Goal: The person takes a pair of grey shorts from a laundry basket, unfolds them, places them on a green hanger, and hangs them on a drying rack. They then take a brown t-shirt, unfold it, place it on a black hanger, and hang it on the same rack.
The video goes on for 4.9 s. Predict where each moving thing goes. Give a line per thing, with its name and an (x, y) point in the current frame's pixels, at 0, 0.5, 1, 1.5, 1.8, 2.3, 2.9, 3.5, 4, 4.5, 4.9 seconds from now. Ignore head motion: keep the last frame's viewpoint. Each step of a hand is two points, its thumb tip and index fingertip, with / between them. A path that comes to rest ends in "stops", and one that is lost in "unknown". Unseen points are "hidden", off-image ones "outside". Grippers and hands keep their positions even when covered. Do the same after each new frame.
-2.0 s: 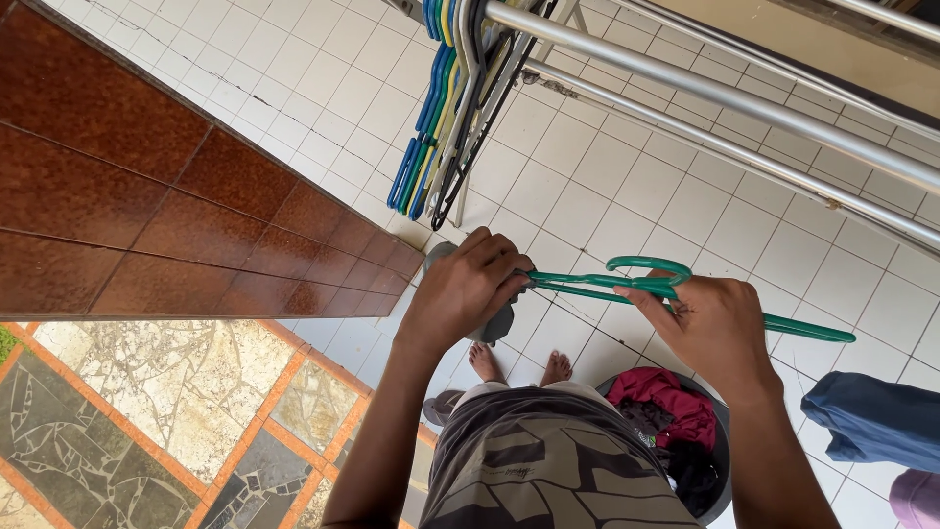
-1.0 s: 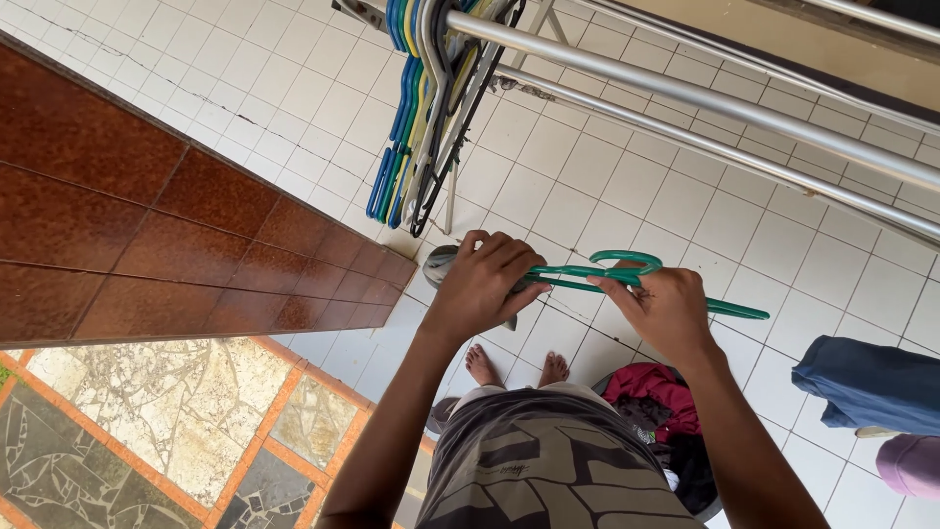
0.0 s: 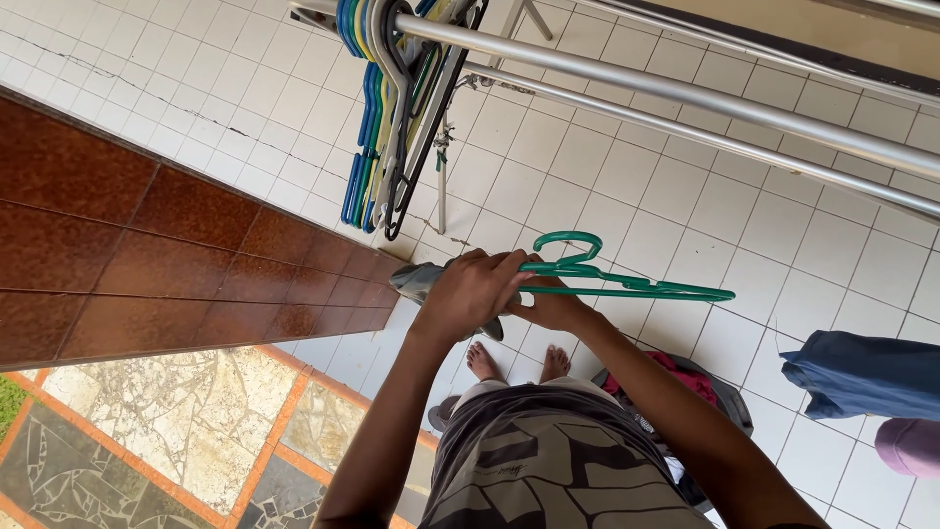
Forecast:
green plastic hanger: (573, 278) (542, 260) (514, 257) (493, 250) (497, 249) (514, 256) (490, 289) (461, 292) (454, 282) (460, 269) (465, 266)
grey shorts: (423, 284) (487, 307) (490, 295) (502, 269) (511, 268) (545, 282) (578, 285) (560, 296) (464, 306) (462, 289) (472, 283)
left hand: (525, 277)/(525, 270) (492, 261)/(491, 255) (466, 257)/(466, 248) (451, 258)/(436, 250) (453, 254)/(442, 250) (470, 252)/(449, 246) (566, 288)/(562, 283) (555, 274)/(568, 264) (558, 286)/(562, 281) (559, 279)/(546, 269) (560, 280)/(559, 264)
right hand: (507, 306)/(502, 283) (528, 311)/(518, 298) (552, 303)/(543, 281) (588, 274)/(587, 261) (590, 266)/(596, 244) (617, 251)/(612, 240) (616, 260)/(608, 249) (618, 277)/(620, 274) (610, 277)/(611, 279) (595, 288)/(591, 260) (591, 281)/(583, 270)

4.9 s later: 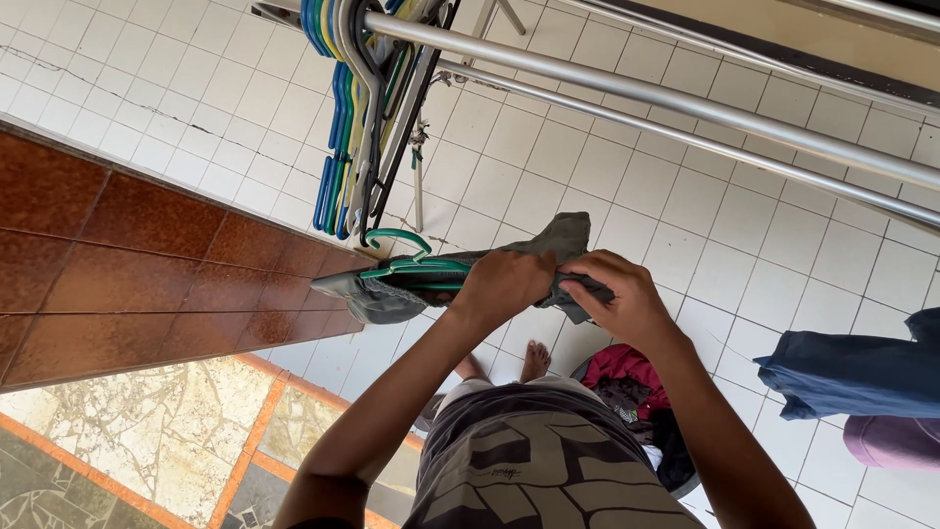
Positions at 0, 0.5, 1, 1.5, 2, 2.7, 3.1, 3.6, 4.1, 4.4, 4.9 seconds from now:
green plastic hanger: (441, 270) (526, 268) (467, 265) (464, 267) (470, 270) (477, 279) (477, 281) (485, 274) (494, 269) (522, 267) (628, 273)
grey shorts: (448, 288) (539, 283) (441, 299) (444, 295) (443, 302) (439, 310) (439, 313) (449, 300) (459, 297) (476, 300) (615, 305)
left hand: (537, 281)/(535, 266) (516, 269)/(521, 248) (525, 278)/(539, 273) (524, 278)/(548, 271) (530, 282)/(549, 282) (544, 302)/(565, 300) (542, 308)/(564, 307) (539, 299)/(566, 294) (556, 283)/(582, 274) (582, 281)/(602, 275) (597, 317)/(589, 313)
right hand: (567, 283)/(559, 273) (603, 276)/(599, 265) (585, 282)/(579, 272) (601, 278)/(580, 254) (597, 284)/(583, 275) (603, 292)/(603, 304) (604, 311)/(613, 312) (605, 306)/(605, 306) (623, 299)/(622, 284) (625, 297)/(629, 296) (701, 313)/(697, 309)

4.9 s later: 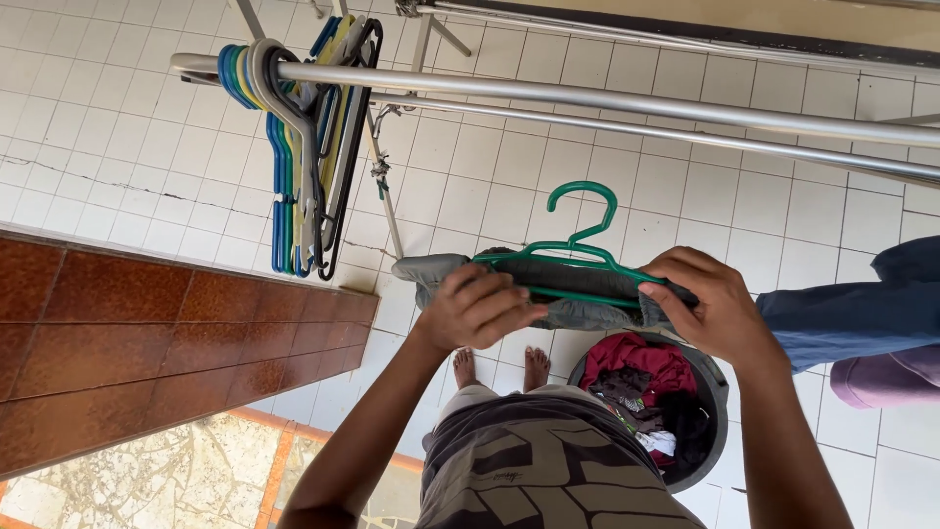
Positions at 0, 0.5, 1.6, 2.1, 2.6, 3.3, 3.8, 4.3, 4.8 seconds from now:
green plastic hanger: (567, 262) (634, 283) (827, 355) outside outside outside (938, 215) stops
grey shorts: (561, 294) (571, 309) (698, 386) (798, 324) (823, 283) (812, 262) (791, 253) stops
left hand: (549, 308)/(533, 305) (523, 229)/(499, 229) (627, 300)/(612, 296) (570, 298)/(562, 307) (565, 278)/(563, 278) (578, 278)/(570, 279) (580, 276)/(573, 283) (567, 325)/(559, 328) (547, 394)/(536, 391)
right hand: (645, 288)/(643, 285) (668, 331)/(685, 345) (835, 420)/(855, 409) outside outside outside outside (842, 500)/(844, 503) outside

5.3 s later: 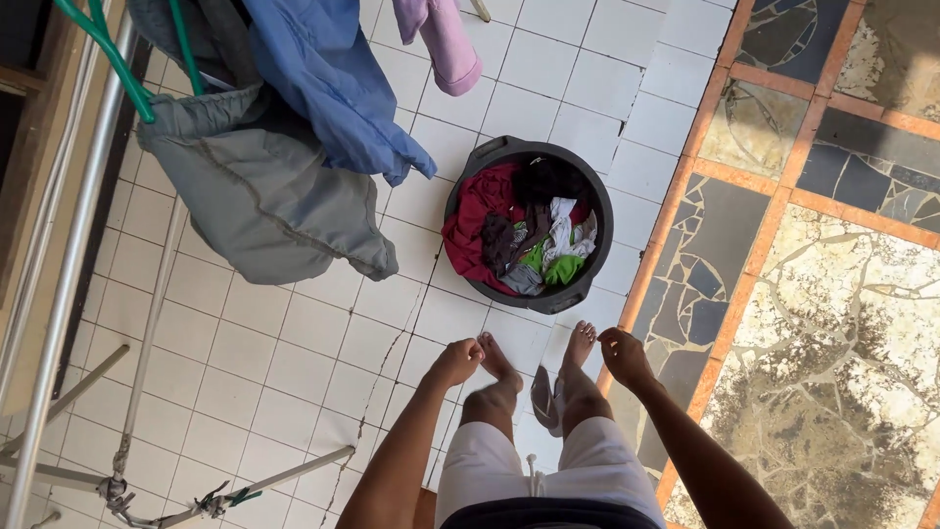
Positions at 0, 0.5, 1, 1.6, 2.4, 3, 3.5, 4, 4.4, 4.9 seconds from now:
brown t-shirt: (511, 238) (511, 238) (511, 236) (519, 260) (381, 441) outside outside outside outside (224, 494)
left hand: (478, 356)/(481, 359) (513, 264)/(503, 250) (505, 261)/(499, 254) (495, 257)/(474, 250) (365, 469)/(308, 454) outside outside outside outside outside
right hand: (604, 341)/(597, 338) (556, 269)/(551, 261) (536, 249)/(523, 227) (562, 240)/(554, 236) (422, 496)/(393, 451) outside outside outside/(163, 509) outside (307, 528)/(294, 502)

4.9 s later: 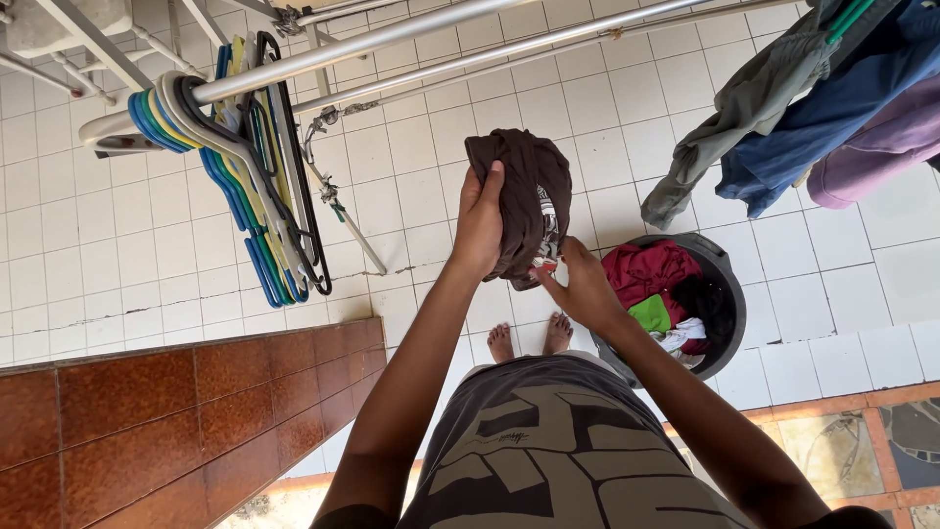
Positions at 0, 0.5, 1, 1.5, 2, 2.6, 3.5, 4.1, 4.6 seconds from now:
brown t-shirt: (526, 203) (557, 241) (532, 234) (544, 213) (561, 199) (527, 250) (518, 263) (548, 243) (539, 242)
left hand: (502, 164)/(499, 150) (566, 287)/(514, 181) (509, 204)/(516, 211) (504, 169)/(516, 184) (529, 208)/(517, 155) (538, 187)/(547, 215) (528, 211)/(529, 223) (511, 222)/(500, 241) (504, 233)/(497, 212)
right hand: (541, 272)/(556, 253) (592, 178)/(570, 189) (564, 235)/(566, 188) (615, 179)/(600, 184) (579, 180)/(586, 165) (538, 262)/(558, 242) (533, 262)/(548, 230) (611, 209)/(600, 218) (579, 212)/(560, 212)

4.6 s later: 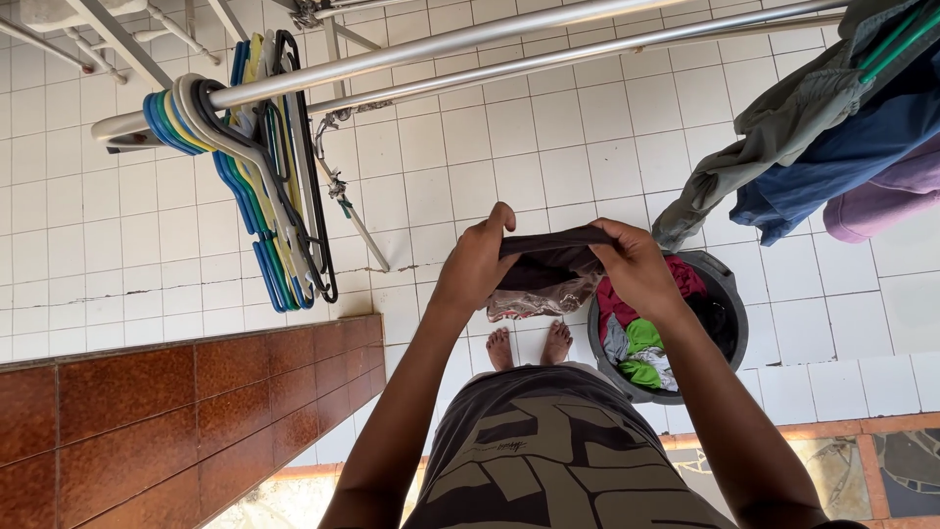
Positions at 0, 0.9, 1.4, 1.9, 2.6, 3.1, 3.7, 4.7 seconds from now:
brown t-shirt: (549, 267) (553, 258) (552, 253) (547, 272) (536, 263) (575, 255) (525, 249) (560, 250)
left hand: (514, 255)/(508, 235) (517, 263)/(510, 242) (537, 249)/(532, 225) (529, 235)/(519, 228) (512, 207)/(509, 219) (544, 269)/(546, 272) (481, 217)/(490, 202) (562, 260)/(522, 233)
right hand: (592, 240)/(572, 238) (594, 227)/(571, 232) (586, 232)/(571, 238) (571, 272)/(564, 255) (552, 273)/(555, 222) (612, 216)/(593, 210) (619, 230)/(613, 242) (583, 219)/(571, 229)

